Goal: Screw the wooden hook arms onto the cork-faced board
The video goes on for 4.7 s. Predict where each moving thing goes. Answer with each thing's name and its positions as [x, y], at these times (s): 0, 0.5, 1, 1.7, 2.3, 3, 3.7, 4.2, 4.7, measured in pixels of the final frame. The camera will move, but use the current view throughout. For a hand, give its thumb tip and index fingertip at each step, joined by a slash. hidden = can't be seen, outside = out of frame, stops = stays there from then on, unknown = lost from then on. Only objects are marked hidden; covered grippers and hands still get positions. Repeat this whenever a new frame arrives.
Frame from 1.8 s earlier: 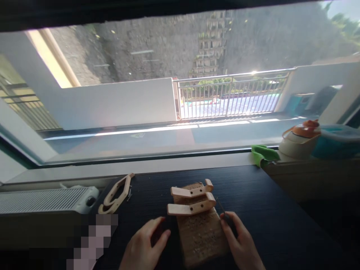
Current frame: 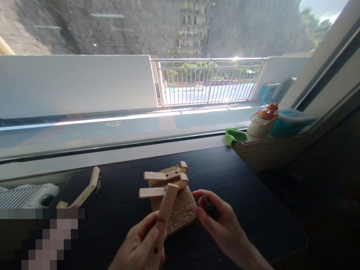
black-handled screwdriver: [207, 204] [210, 217] [198, 241] [200, 195] [198, 196] [196, 183] [198, 197] [200, 203] [195, 198]
wooden hook arm: [163, 221] [187, 234] [153, 216] [173, 207] [171, 203] [169, 192] [172, 203] [171, 206] [171, 202]
right hand: [197, 209]/[193, 198] [195, 221]/[191, 217] [186, 246]/[186, 208] [197, 197]/[191, 190] [197, 198]/[190, 187] [196, 184]/[188, 173] [198, 196]/[191, 187] [200, 200]/[193, 193] [196, 197]/[192, 191]

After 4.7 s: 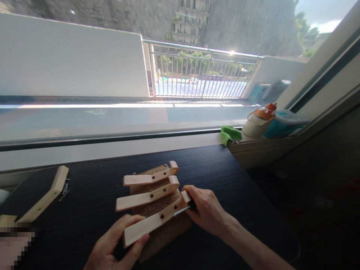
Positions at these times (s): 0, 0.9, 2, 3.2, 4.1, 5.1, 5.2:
wooden hook arm: [158, 219] [159, 218] [161, 215] [158, 216] [174, 205] [173, 208] [173, 208]
left hand: [146, 234]/[144, 222] [127, 242]/[126, 222] [66, 171]/[64, 165] [117, 182]/[119, 181] [163, 213]/[165, 221] stops

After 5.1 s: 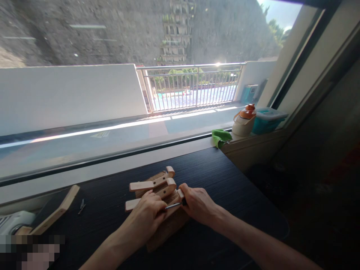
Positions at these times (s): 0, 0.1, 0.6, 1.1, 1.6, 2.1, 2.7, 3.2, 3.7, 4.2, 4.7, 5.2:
black-handled screwdriver: [179, 203] [179, 204] [187, 199] [174, 209] [170, 210] hidden hidden hidden hidden [161, 209] hidden hidden
wooden hook arm: [173, 206] [173, 207] [173, 207] [169, 213] [169, 214] [168, 214] [169, 213] [167, 216] [168, 215] [167, 216] stops
left hand: [165, 211]/[167, 219] [165, 211]/[166, 220] [168, 211]/[168, 222] [170, 211]/[168, 222] [172, 211]/[172, 219] [170, 209]/[175, 205] [171, 208]/[174, 207] [173, 208]/[177, 201] [173, 209]/[178, 210] [171, 210]/[177, 204] unknown
right hand: [183, 204]/[182, 196] [183, 203]/[181, 196] [199, 208]/[187, 201] [179, 212]/[176, 216] [176, 212]/[173, 218] [165, 205]/[166, 212] [165, 200]/[166, 206] [161, 207]/[164, 207] [159, 207]/[164, 204] [164, 209]/[161, 208] [161, 210]/[157, 212] [158, 210]/[157, 210]

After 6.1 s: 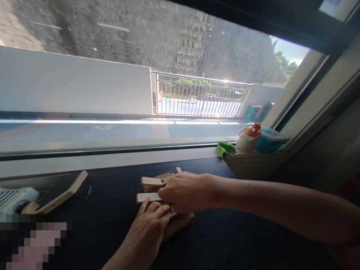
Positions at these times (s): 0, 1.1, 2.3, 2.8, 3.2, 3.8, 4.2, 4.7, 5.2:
left hand: [166, 223]/[182, 214] [179, 209]/[177, 206] [174, 206]/[174, 195] [174, 205]/[174, 196] [174, 205]/[179, 202] [174, 204]/[177, 204] [176, 204]/[177, 201] [173, 208]/[178, 203] [175, 205]/[176, 202]
right hand: [173, 205]/[171, 205] [170, 205]/[172, 201] [173, 200]/[175, 204] [174, 200]/[174, 203] [170, 200]/[171, 198] [173, 196]/[175, 199] [175, 199]/[175, 201] [173, 199]/[171, 199] [176, 196]/[174, 200]

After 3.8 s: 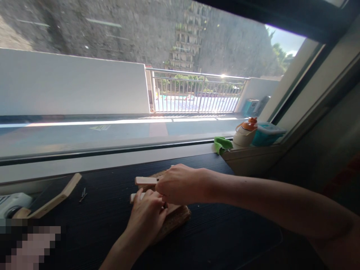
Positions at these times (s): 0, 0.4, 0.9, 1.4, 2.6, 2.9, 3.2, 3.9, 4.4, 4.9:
left hand: [169, 203]/[173, 202] [171, 203]/[173, 199] [168, 207]/[174, 201] [170, 204]/[172, 200] [169, 204]/[174, 198] [173, 203]/[176, 195] [168, 204]/[172, 203] [172, 203]/[176, 194] stops
right hand: [166, 195]/[168, 198] [168, 198]/[168, 200] [166, 198]/[164, 198] [169, 195]/[167, 199] [165, 196]/[167, 201] [165, 198]/[168, 202] [166, 194]/[167, 199] [166, 197]/[168, 202] stops

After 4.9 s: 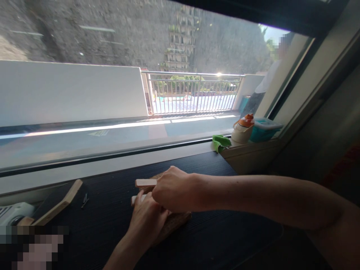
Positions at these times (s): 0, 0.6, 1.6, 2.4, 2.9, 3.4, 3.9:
left hand: [171, 203]/[174, 193] [171, 203]/[173, 192] [171, 205]/[176, 199] [168, 206]/[173, 201] [170, 205]/[172, 199] [169, 203]/[175, 202] [170, 203]/[175, 203]

